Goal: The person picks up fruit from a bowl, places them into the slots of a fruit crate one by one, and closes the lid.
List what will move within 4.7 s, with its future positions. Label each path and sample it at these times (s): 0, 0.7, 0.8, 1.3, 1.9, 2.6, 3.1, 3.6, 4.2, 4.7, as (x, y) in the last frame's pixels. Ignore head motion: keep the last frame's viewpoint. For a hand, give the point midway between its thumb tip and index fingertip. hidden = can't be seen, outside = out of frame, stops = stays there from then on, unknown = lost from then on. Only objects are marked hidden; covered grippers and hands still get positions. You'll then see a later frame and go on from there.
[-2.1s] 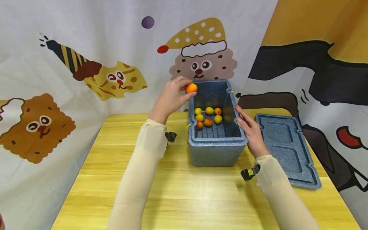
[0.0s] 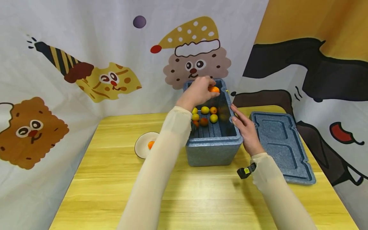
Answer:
orange-red fruit: (214, 90) (202, 129) stops
left hand: (219, 90) (216, 89) (217, 88) (207, 84) (177, 91) (148, 119) (151, 135) (153, 141) (155, 144) (155, 145)

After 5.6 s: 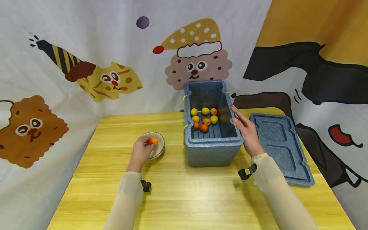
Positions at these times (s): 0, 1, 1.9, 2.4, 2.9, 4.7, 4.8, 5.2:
orange-red fruit: (153, 142) (165, 101) (193, 74) (206, 75) (212, 81) hidden hidden (207, 138)
left hand: (155, 142) (165, 102) (195, 74) (208, 75) (214, 81) (216, 89) (216, 89) (221, 80)

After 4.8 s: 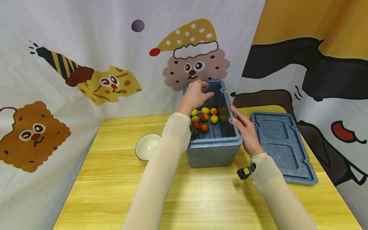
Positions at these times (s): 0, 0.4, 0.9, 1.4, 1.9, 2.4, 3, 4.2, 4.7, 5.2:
blue-gray foam crate lid: (282, 146) (282, 146) (282, 146) (282, 146) (282, 146) (279, 147) (279, 148) (293, 134) (297, 123) (263, 102)
left hand: (213, 89) (217, 80) (213, 88) (252, 126) (267, 150) (261, 150) (259, 151) (266, 140) (269, 132) (231, 111)

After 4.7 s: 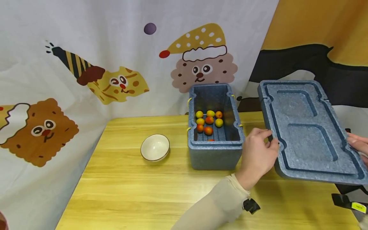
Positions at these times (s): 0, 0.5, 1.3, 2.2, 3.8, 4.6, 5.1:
blue-gray foam crate lid: (306, 127) (272, 105) (225, 100) (211, 102) (233, 103) (218, 104) (217, 101)
left hand: (277, 135) (240, 114) (197, 106) (184, 108) (182, 105) (184, 99) (187, 96)

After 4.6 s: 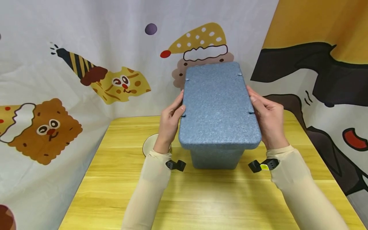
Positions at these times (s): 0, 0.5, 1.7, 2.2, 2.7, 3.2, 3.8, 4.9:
left hand: (184, 98) (187, 96) (190, 104) (190, 105) (191, 106) (191, 105) (190, 106) (170, 110)
right hand: (252, 93) (247, 93) (239, 102) (240, 102) (241, 103) (241, 102) (241, 103) (258, 109)

